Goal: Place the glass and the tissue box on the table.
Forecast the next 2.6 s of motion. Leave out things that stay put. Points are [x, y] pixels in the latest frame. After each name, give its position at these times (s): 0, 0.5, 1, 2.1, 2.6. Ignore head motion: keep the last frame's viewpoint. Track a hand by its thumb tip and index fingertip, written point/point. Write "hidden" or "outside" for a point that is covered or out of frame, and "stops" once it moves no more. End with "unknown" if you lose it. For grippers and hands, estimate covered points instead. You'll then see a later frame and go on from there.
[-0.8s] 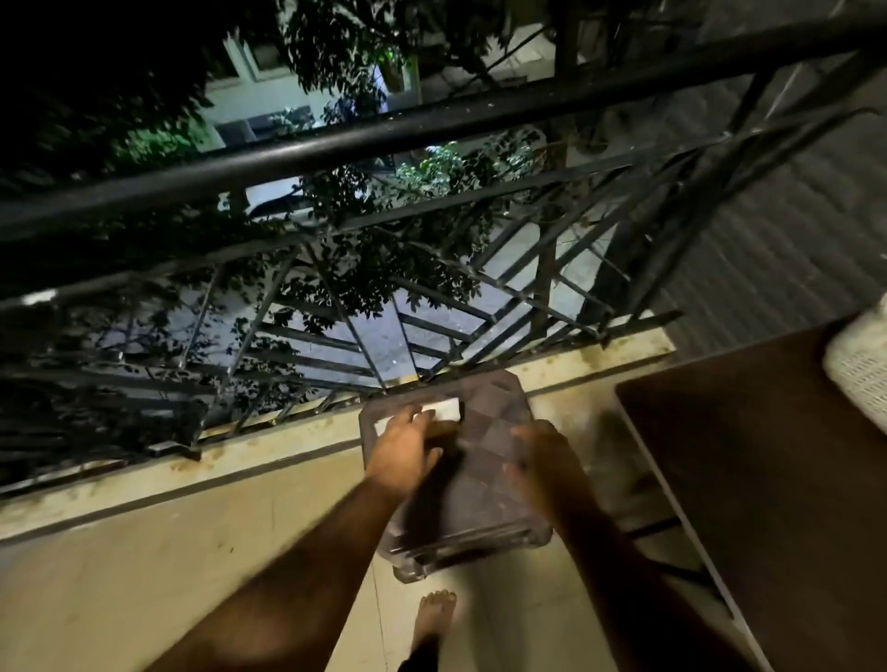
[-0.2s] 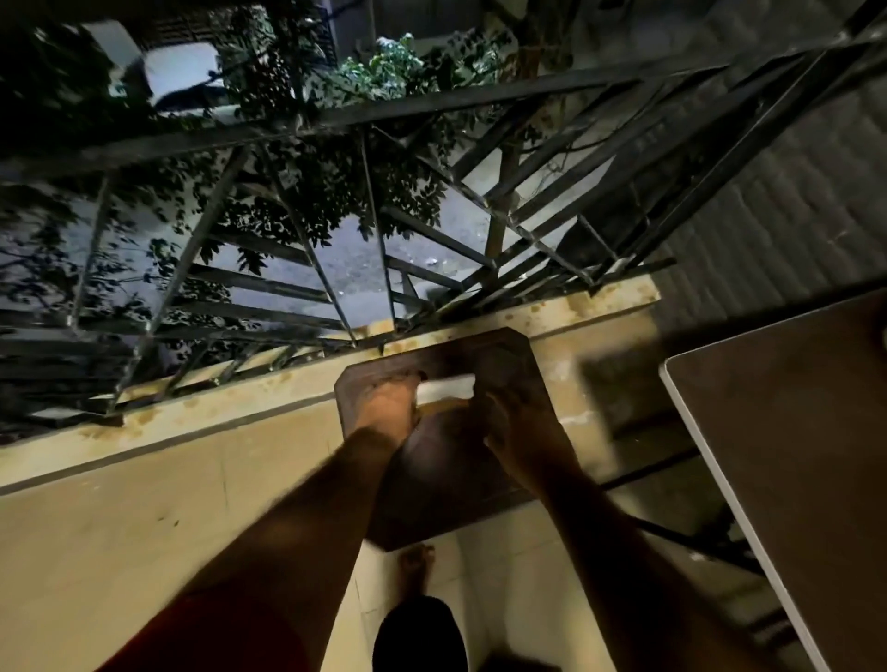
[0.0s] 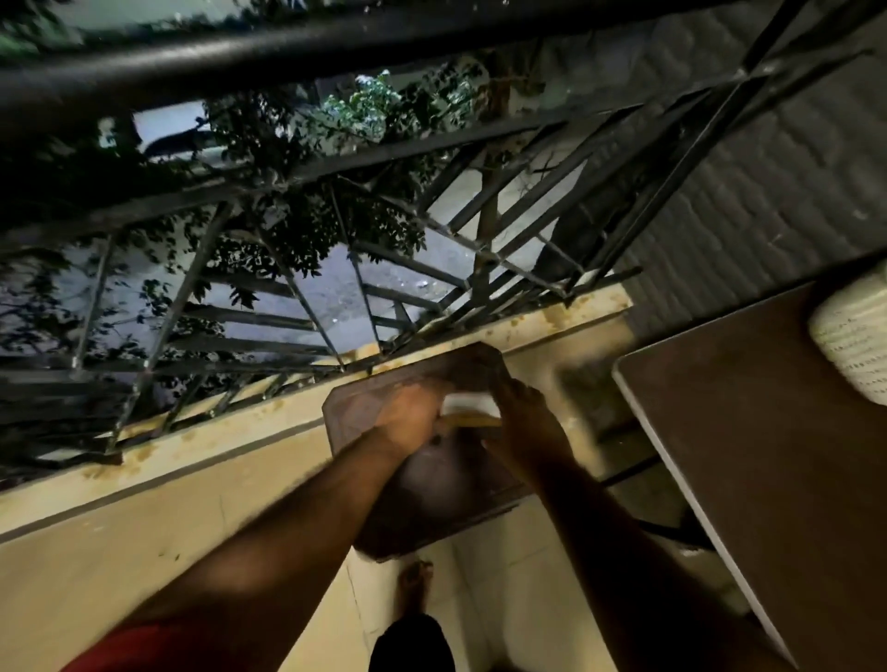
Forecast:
white and tan tissue box: [468, 409] outside outside outside outside
left hand: [457, 423]/[456, 390] outside outside outside outside
right hand: [480, 441]/[490, 376] outside outside outside outside

